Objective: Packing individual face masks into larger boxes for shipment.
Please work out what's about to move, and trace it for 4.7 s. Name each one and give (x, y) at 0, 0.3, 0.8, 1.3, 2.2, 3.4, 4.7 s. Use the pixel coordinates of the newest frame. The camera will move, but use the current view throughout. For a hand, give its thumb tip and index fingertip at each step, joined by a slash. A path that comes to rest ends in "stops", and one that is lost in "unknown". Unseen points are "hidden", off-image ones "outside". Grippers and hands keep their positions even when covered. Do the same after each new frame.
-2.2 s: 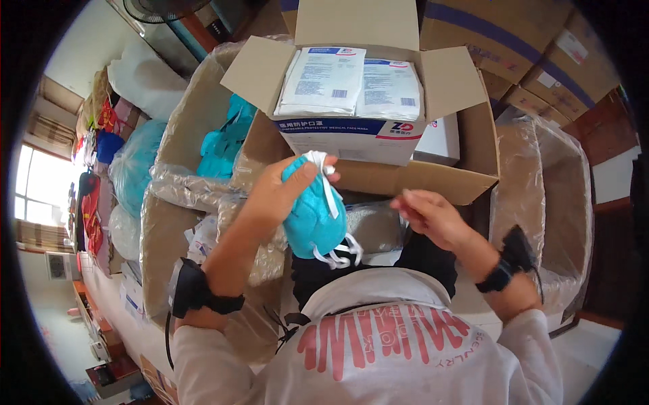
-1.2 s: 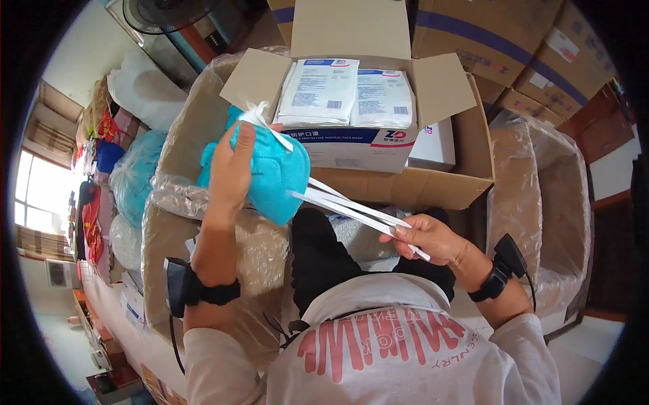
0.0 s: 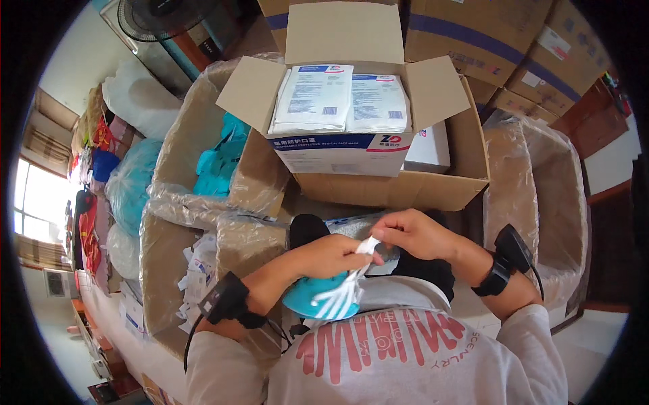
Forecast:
bunch of teal face masks: (318, 297) (339, 284) (288, 312) (284, 249) (338, 215) (290, 166) hidden
bunch of white elastic straps: (347, 281) (360, 266) (359, 286) (314, 244) (358, 233) (333, 210) (552, 189)
left hand: (373, 261)/(374, 264) (361, 222)/(370, 209) (326, 282)/(325, 276) (294, 207)/(297, 204) (334, 177)/(325, 181) (243, 131)/(264, 132) (170, 226)/(167, 222)
right hand: (376, 237)/(374, 245) (368, 231)/(366, 227) (404, 297)/(409, 297) (398, 237)/(394, 239) (372, 235)/(371, 238) (342, 204)/(324, 212) (553, 219)/(558, 220)

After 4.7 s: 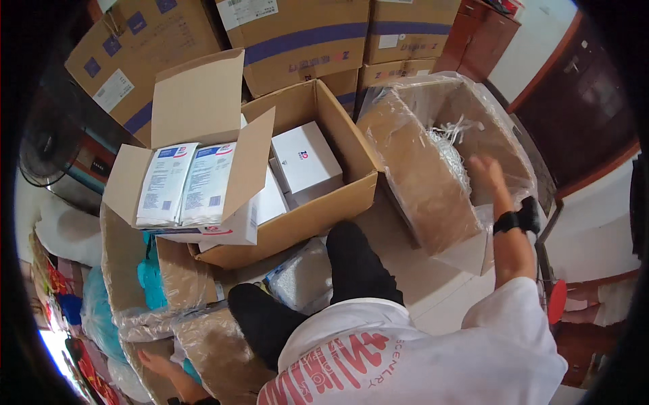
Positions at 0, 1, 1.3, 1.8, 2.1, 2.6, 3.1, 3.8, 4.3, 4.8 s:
plastic-lined carton of white straps: (446, 167) (447, 212) (427, 218) (381, 233) (348, 294) stops
open blue and white mask box: (193, 187) (193, 187) (193, 187) (193, 187) (193, 187) (193, 187) (193, 187) (193, 187) (193, 187) (213, 195)
left hand: (143, 351)/(139, 349) (195, 286)/(200, 279) (215, 282)/(221, 276) (249, 331)/(245, 328) (297, 357)/(297, 356) (296, 351)/(298, 354) (287, 350)/(289, 353) (254, 340)/(255, 340) (129, 229)/(121, 224) (173, 240)/(178, 234)
right hand: (469, 159)/(477, 155) (432, 287)/(441, 284) (418, 215)/(428, 199) (379, 193)/(381, 173) (338, 240)/(334, 228) (334, 238)/(333, 230) (345, 251)/(346, 246) (328, 256)/(328, 251) (231, 189)/(231, 183) (255, 162)/(261, 154)

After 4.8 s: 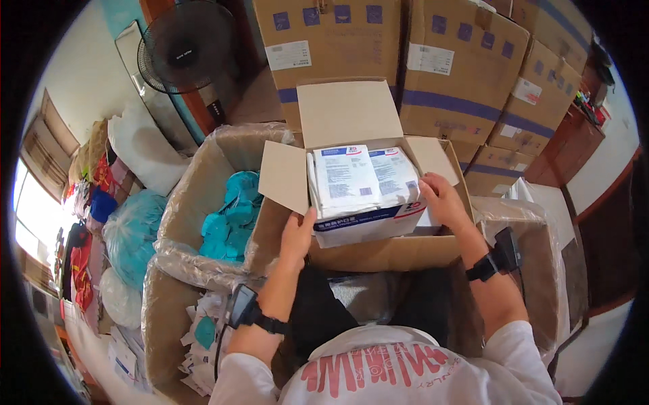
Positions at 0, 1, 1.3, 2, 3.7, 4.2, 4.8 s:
stack of white mask packets: (345, 178) (370, 182) (360, 220) (373, 303) (343, 292) stops
bunch of teal face masks: hidden hidden hidden hidden (363, 294) (367, 285) (372, 283)
left hand: (310, 208)/(308, 207) (337, 227)/(344, 215) (358, 245)/(359, 229) (380, 298)/(381, 290) (346, 264)/(344, 263) stops
right hand: (420, 185)/(420, 182) (411, 192)/(404, 185) (405, 242)/(391, 240) (391, 301)/(399, 296) (360, 287)/(363, 278) (367, 282)/(368, 276) (364, 287)/(367, 281)

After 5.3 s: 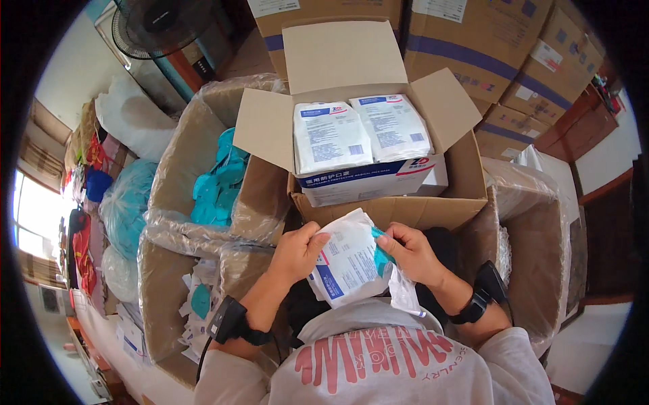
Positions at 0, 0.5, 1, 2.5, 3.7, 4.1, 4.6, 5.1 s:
stack of white mask packets: (348, 259) (321, 247) (335, 257) (332, 280) (169, 311) (217, 339) hidden hidden
bunch of teal face masks: (381, 251) (418, 218) (396, 273) (391, 284) (492, 190) (483, 191) (491, 193) (480, 196)
single teal face mask: (201, 300) (201, 300) (201, 300) (201, 300) (201, 300) (201, 300) (203, 297) (146, 252)
left hand: (329, 236)/(315, 241) (290, 235)/(284, 245) (318, 277)/(304, 263) (325, 292)/(312, 280) (157, 328)/(165, 324) (202, 329)/(189, 325) (221, 311)/(210, 305) (167, 270)/(157, 269)
right hand: (379, 241)/(382, 250) (446, 176)/(427, 180) (378, 237)/(372, 220) (368, 257)/(367, 249) (495, 183)/(481, 178) (495, 208)/(484, 205) (498, 190)/(491, 191) (489, 185)/(482, 187)

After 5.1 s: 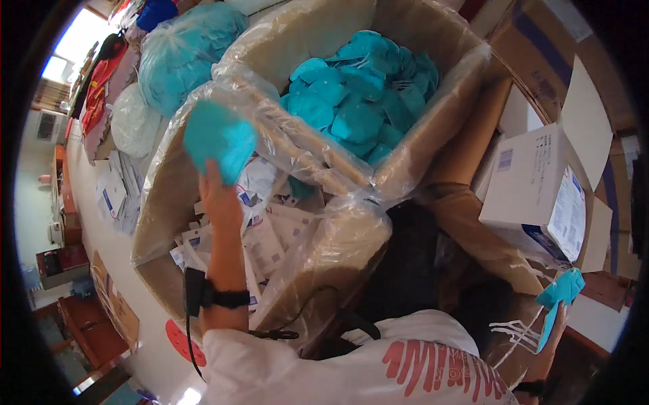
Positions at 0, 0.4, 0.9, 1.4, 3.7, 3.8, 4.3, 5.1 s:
bunch of teal face masks: (557, 301) (555, 310) (549, 308) (536, 301) (551, 279) (548, 286) (535, 321) (491, 330)
single teal face mask: (301, 188) (299, 196) (264, 182) (501, 137) hidden hidden hidden hidden
left hand: (224, 170)/(205, 157) (289, 188)/(287, 189) (245, 202)/(249, 197) (378, 125)/(377, 101) (541, 278)/(548, 252) (556, 282)/(569, 257) (563, 300)/(553, 290) (488, 337)/(490, 321)
right hand: (567, 301)/(561, 295) (570, 303)/(564, 299) (564, 305)/(558, 300) (552, 298)/(546, 292) (557, 299)/(549, 285) (553, 299)/(549, 292) (541, 331)/(538, 308) (539, 308)/(526, 307)

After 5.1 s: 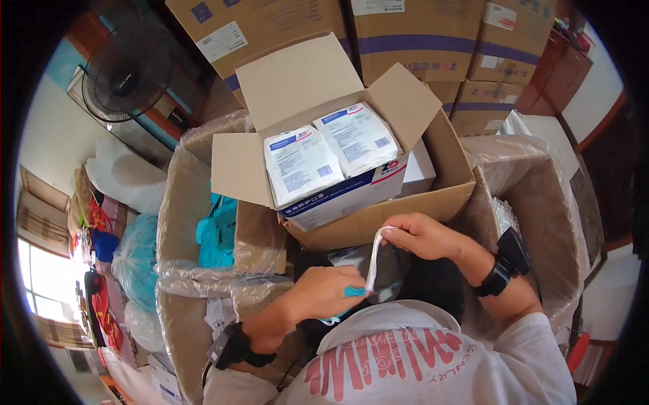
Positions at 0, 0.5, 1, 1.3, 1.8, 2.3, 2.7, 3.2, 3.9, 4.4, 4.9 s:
bunch of teal face masks: (350, 294) (345, 295) (310, 310) (294, 308) (320, 256) (306, 252) (286, 243) (269, 262) (348, 299) (313, 341) (293, 339)
left hand: (362, 299)/(362, 285) (360, 290)/(354, 282) (312, 311)/(319, 302) (289, 301)/(293, 294) (297, 211)/(310, 214) (290, 207)/(305, 206) (271, 201)/(281, 203) (279, 235)/(272, 221) (346, 268)/(352, 247) (352, 330)/(340, 324) (324, 332)/(309, 325)
right hand: (386, 234)/(384, 244) (370, 286)/(377, 289) (418, 306)/(428, 307) (449, 291)/(456, 295) (380, 206)/(368, 223) (387, 209)/(377, 224) (357, 276)/(366, 287) (375, 266)/(381, 283) (365, 276)/(365, 278) (388, 331)/(397, 326) (424, 330)/(434, 333)

